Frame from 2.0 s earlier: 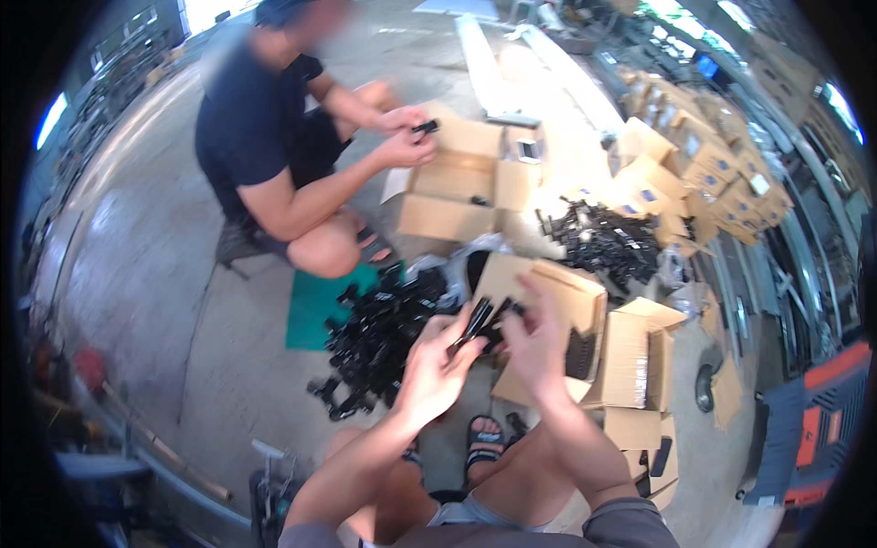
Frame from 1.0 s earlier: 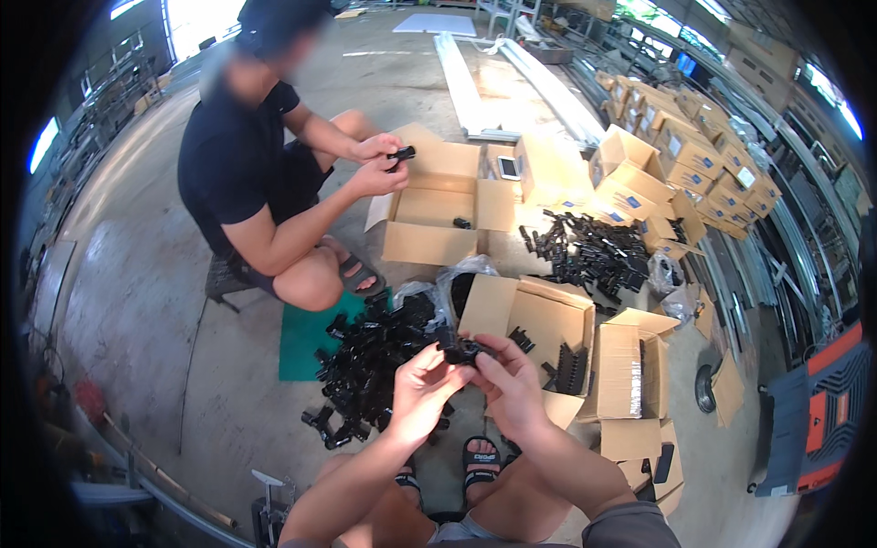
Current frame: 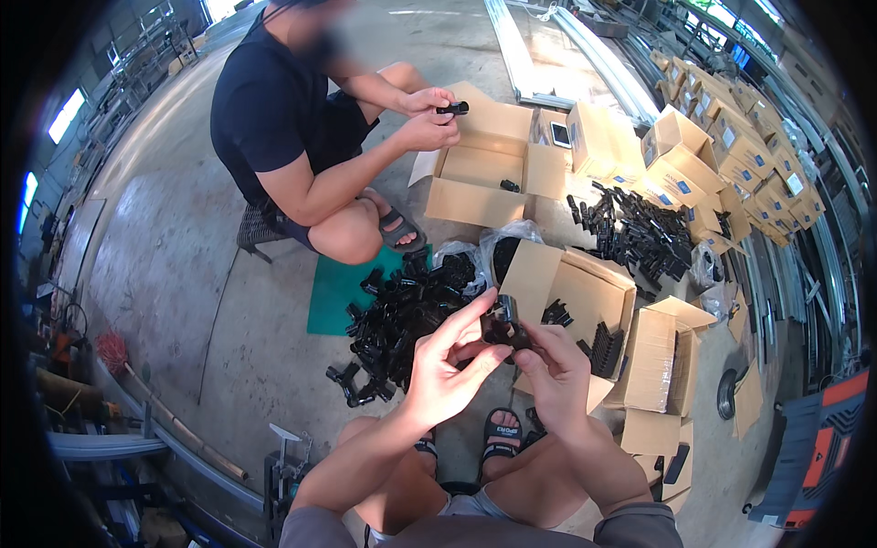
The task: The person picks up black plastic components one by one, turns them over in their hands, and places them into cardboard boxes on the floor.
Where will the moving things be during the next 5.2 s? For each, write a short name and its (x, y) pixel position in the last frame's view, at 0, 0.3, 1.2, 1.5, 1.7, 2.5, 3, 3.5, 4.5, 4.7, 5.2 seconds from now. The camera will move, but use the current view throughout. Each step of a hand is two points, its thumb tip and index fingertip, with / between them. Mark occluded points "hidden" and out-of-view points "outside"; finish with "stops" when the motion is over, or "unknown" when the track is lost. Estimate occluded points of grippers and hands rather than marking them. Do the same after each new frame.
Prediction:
black plastic pipe joint: (503, 323) (501, 327) (480, 346) (450, 338) (419, 313) (412, 288) (430, 295) (477, 328) (507, 352) stops
left hand: (501, 351)/(487, 290) (502, 350)/(488, 292) (485, 367)/(473, 314) (458, 361)/(439, 303) (419, 316)/(404, 281) (405, 282)/(398, 271) (432, 305)/(418, 261) (483, 364)/(474, 295) (510, 385)/(502, 318) stops
right hand: (515, 355)/(523, 319) (511, 358)/(518, 323) (495, 376)/(499, 334) (477, 370)/(475, 331) (512, 274)/(511, 265) (502, 247)/(507, 247) (472, 300)/(466, 288) (504, 350)/(503, 335) (523, 369)/(535, 364) (519, 369)/(531, 365) (520, 374)/(531, 370)

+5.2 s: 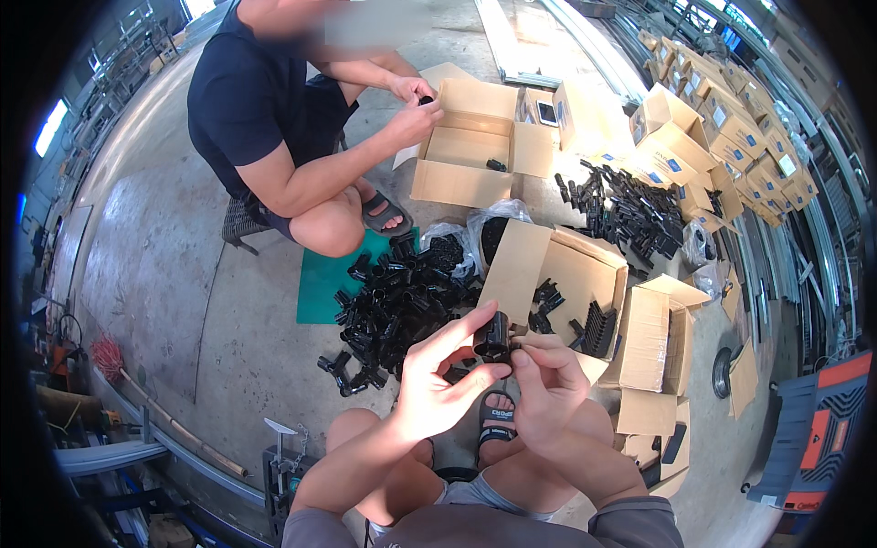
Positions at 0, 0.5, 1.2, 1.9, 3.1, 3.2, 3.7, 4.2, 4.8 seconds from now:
black plastic pipe joint: (493, 338) (488, 336) (475, 343) (480, 330) (372, 335) (361, 336) (355, 337) (365, 331) (451, 308)
left hand: (502, 373)/(486, 302) (498, 365)/(477, 295) (480, 350)/(476, 329) (467, 329)/(465, 322) (349, 337)/(358, 332) (341, 336)/(348, 333) (330, 334)/(351, 328) (345, 330)/(362, 323) (426, 318)/(433, 313)
right hand: (512, 358)/(524, 354) (506, 355)/(512, 344) (498, 361)/(498, 326) (499, 344)/(506, 328) (471, 253)/(471, 251) (463, 255)/(464, 254) (454, 267)/(453, 262) (455, 249)/(453, 245) (468, 333)/(477, 326)

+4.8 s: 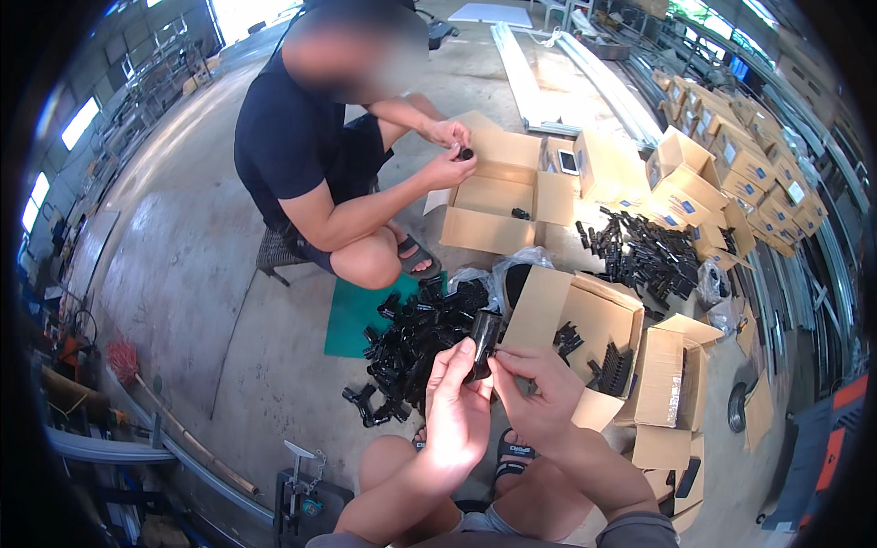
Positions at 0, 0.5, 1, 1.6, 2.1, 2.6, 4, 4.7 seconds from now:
black plastic pipe joint: (482, 342) (505, 338) (501, 335) (501, 334) (506, 340) (507, 335) (509, 339) hidden
left hand: (460, 350)/(466, 346) (487, 352)/(488, 348) (485, 348)/(484, 340) (488, 354)/(480, 346) (497, 359)/(489, 352) (495, 354)/(487, 348) (501, 354)/(495, 347) (526, 376)/(519, 352)
right hand: (496, 365)/(505, 357) (523, 361)/(529, 348) (516, 359)/(521, 345) (513, 358)/(514, 349) (519, 355)/(517, 356) (514, 359)/(515, 356) (524, 354)/(527, 345) (597, 440)/(602, 439)

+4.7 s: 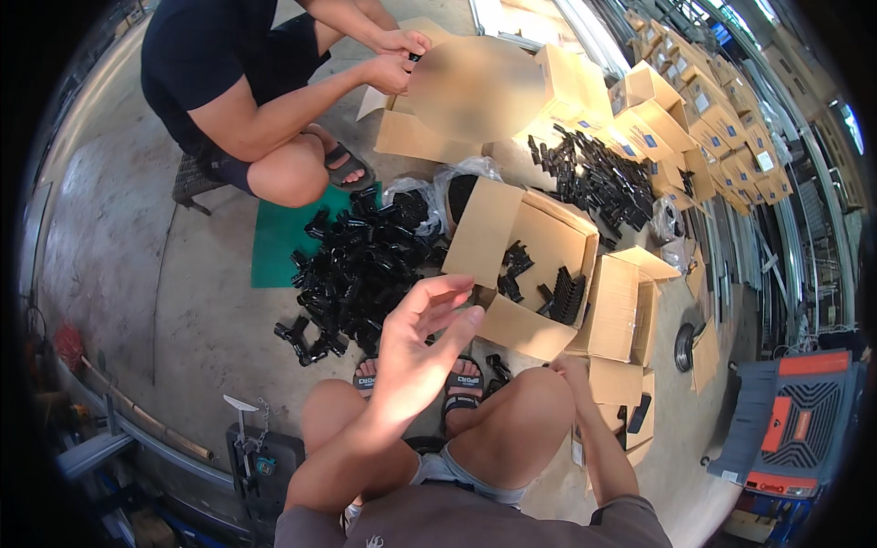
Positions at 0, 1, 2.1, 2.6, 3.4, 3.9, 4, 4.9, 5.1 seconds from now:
black plastic joint half: (508, 288) (514, 274) (610, 290) (563, 247) (708, 410) (571, 364) (562, 366) (575, 448) (573, 352)
black plastic joint half: hidden hidden hidden hidden (422, 255) (469, 283) (462, 282) (486, 289) (486, 304)
left hand: (482, 314)/(471, 282) (466, 309)/(466, 290) (422, 303)/(416, 292) (426, 288)/(425, 278) (429, 249)/(425, 249) (467, 303)/(476, 263) (457, 304)/(465, 264) (477, 328)/(474, 291) (486, 341)/(485, 295)
right hand: (548, 372)/(553, 370) (500, 293)/(509, 286) (534, 355)/(547, 326) (539, 350)/(551, 332) (535, 313)/(524, 312) (502, 250)/(485, 247) (498, 248)/(480, 245) (496, 299)/(491, 268) (506, 313)/(505, 272)

